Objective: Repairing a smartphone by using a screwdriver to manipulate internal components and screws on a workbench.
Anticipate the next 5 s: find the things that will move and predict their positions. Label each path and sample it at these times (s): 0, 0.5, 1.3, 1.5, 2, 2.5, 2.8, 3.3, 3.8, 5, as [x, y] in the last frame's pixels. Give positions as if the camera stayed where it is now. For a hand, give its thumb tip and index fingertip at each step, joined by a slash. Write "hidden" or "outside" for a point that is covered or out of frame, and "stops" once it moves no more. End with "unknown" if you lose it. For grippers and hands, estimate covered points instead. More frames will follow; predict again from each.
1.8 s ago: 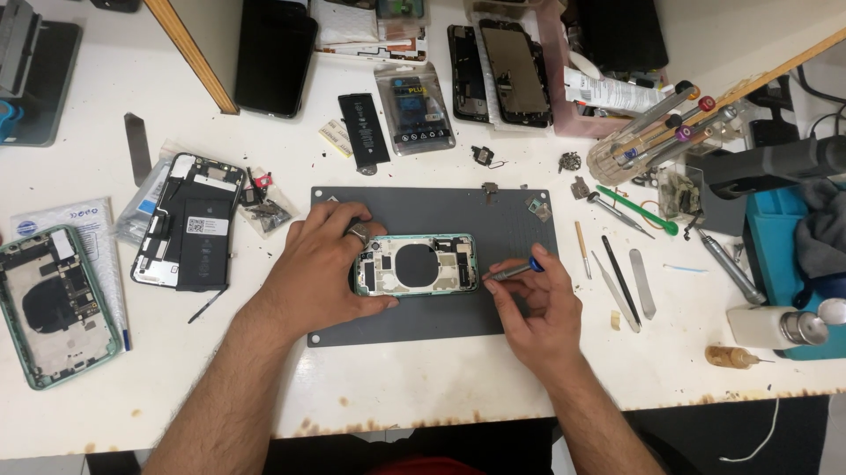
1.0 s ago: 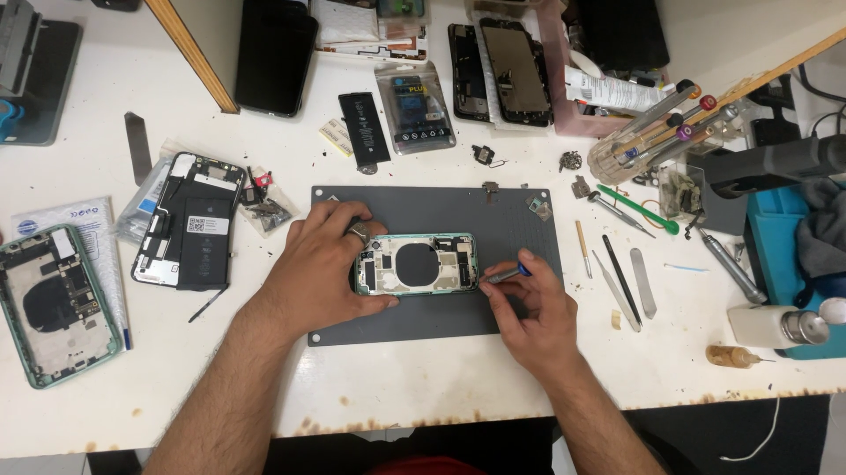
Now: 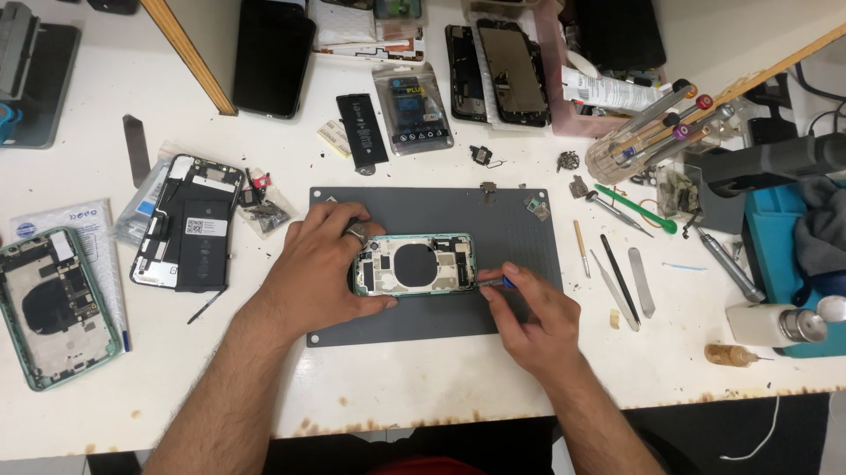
blue-capped precision screwdriver: [493, 281] [556, 253] [554, 246] [558, 246] [563, 243] [563, 242] [564, 243] [566, 242] [566, 243] [514, 252]
right hand: [488, 292]/[501, 263] [529, 273]/[595, 225] [533, 265]/[588, 216] [536, 265]/[593, 217] [534, 260]/[595, 213] [534, 259]/[598, 214] [534, 257]/[599, 214] [535, 256]/[599, 212] [534, 258]/[598, 215] [490, 271]/[540, 222]

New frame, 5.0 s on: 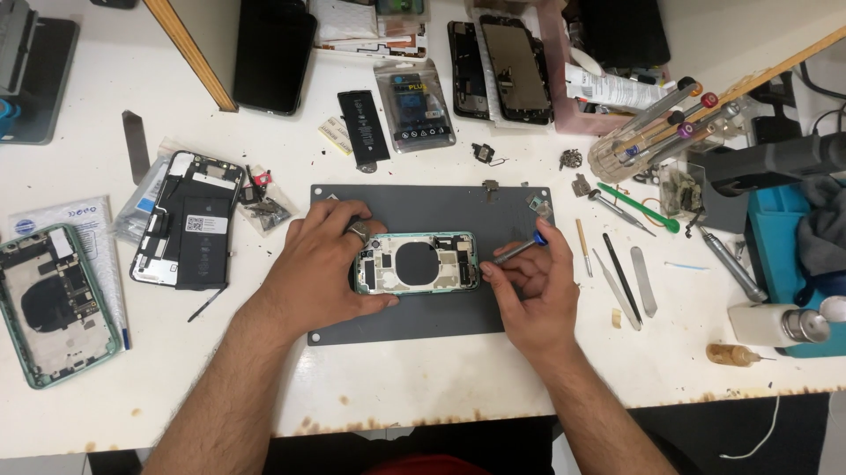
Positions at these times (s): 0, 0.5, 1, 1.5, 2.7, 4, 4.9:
blue-capped precision screwdriver: [516, 251] [504, 260] [491, 270] [504, 263] [492, 267] [496, 269] [504, 268]
right hand: [491, 270]/[542, 221] [488, 276]/[527, 233] [481, 278]/[489, 250] [495, 276]/[520, 238] [488, 275]/[506, 241] [492, 279]/[505, 251] [494, 277]/[518, 246]

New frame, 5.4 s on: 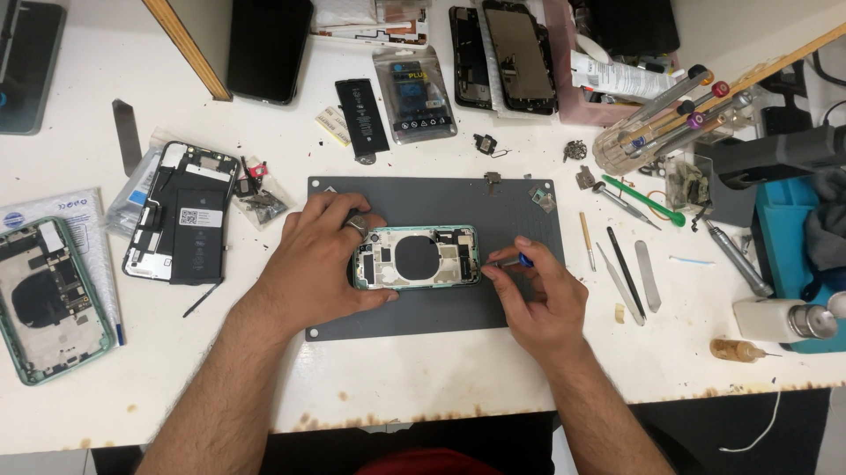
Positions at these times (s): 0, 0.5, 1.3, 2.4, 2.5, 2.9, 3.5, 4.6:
blue-capped precision screwdriver: [506, 263] [495, 265] [500, 264] [507, 259] [507, 260] [507, 258] [562, 230] [511, 240]
left hand: [389, 299]/[374, 229] [388, 299]/[374, 230] [390, 300]/[366, 240] [388, 300]/[369, 235] [386, 300]/[373, 231] [388, 300]/[371, 232] [388, 298]/[373, 236] [380, 275]/[381, 183]
right hand: [494, 272]/[517, 239] [492, 272]/[498, 245] [491, 272]/[508, 243] [494, 271]/[521, 232] [495, 271]/[520, 232] [494, 272]/[521, 228] [543, 243]/[544, 225] [495, 237]/[483, 248]

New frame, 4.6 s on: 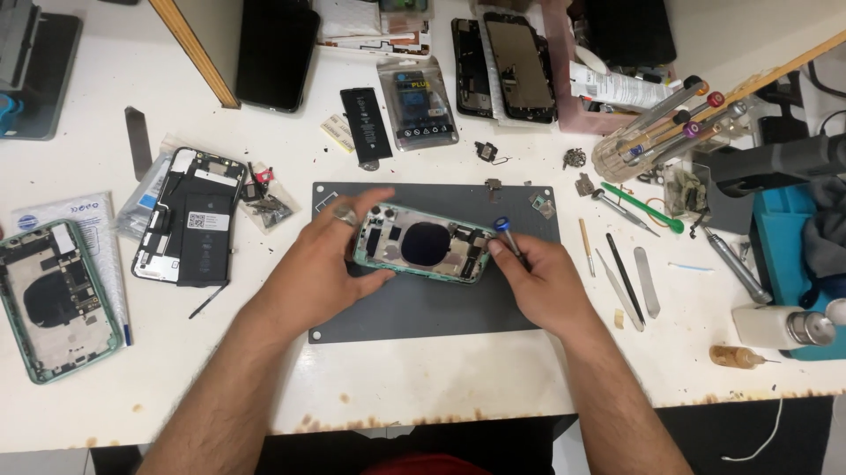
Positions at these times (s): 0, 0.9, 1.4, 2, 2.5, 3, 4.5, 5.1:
mint green phone housing: [423, 244] [444, 238] [453, 243] [483, 262] [458, 250] [460, 256] [458, 244] [422, 246]
blue-capped precision screwdriver: [512, 243] [557, 337] [557, 348] [560, 343] [577, 365] [582, 374] [556, 355] [539, 266]
left hand: [383, 276]/[384, 186] [379, 279]/[385, 213] [383, 288]/[389, 220] [402, 321]/[416, 252] [387, 278]/[389, 208] [387, 272]/[395, 207] [394, 279]/[390, 209] [376, 262]/[347, 172]
right hand: [496, 239]/[484, 250] [514, 333]/[495, 295] [510, 343]/[487, 307] [517, 337]/[493, 315] [534, 364]/[508, 311] [535, 372]/[516, 319] [506, 346]/[483, 317] [510, 278]/[499, 252]

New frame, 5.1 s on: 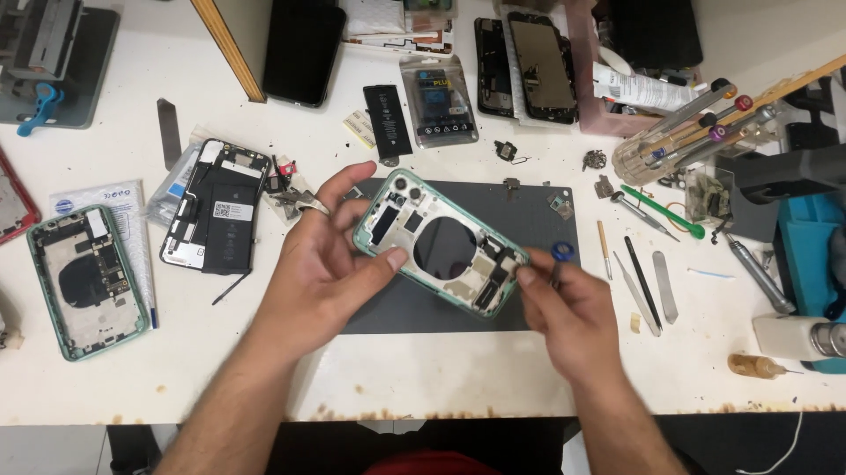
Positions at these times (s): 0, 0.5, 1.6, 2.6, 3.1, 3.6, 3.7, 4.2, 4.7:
mint green phone housing: [442, 244] [428, 260] stops
blue-capped precision screwdriver: [556, 269] [511, 243] [592, 244] [591, 244] [591, 243] [592, 250] [578, 258] [546, 253] [524, 262]
left hand: [398, 257]/[373, 169] [393, 302]/[387, 219] [403, 294]/[390, 225] stops
right hand: [527, 279]/[516, 253] [497, 256]/[494, 242] [576, 259]/[646, 214] [565, 258]/[630, 214] [566, 256]/[631, 215] [565, 264]/[632, 221] [553, 272]/[620, 229] [527, 269]/[582, 225] [511, 277]/[545, 239]

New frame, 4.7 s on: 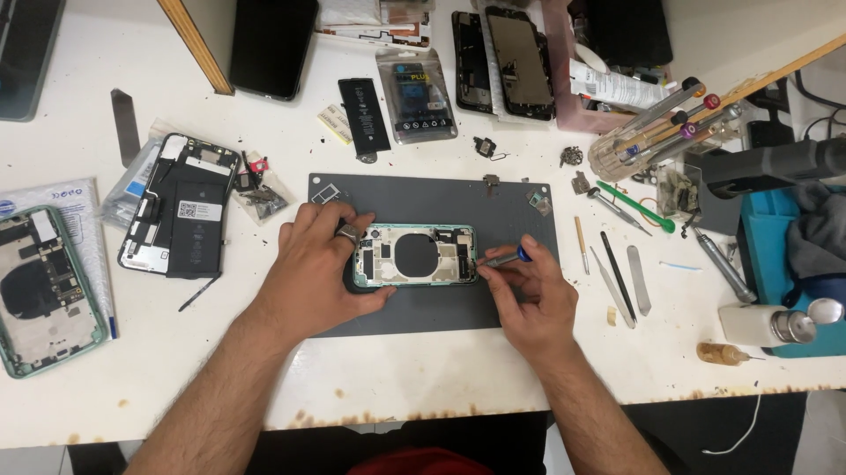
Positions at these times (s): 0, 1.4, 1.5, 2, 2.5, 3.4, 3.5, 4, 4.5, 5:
blue-capped precision screwdriver: [504, 259] [495, 264] [492, 261] [492, 268] [494, 266] [498, 258] [506, 256] [574, 229] [579, 233] [513, 263]
right hand: [491, 274]/[525, 235] [485, 272]/[507, 240] [484, 271]/[505, 236] [486, 276]/[503, 248] [492, 274]/[508, 248] [489, 273]/[519, 230] [491, 273]/[531, 229] [548, 244]/[554, 225] [559, 245]/[566, 225] [495, 281]/[558, 228]

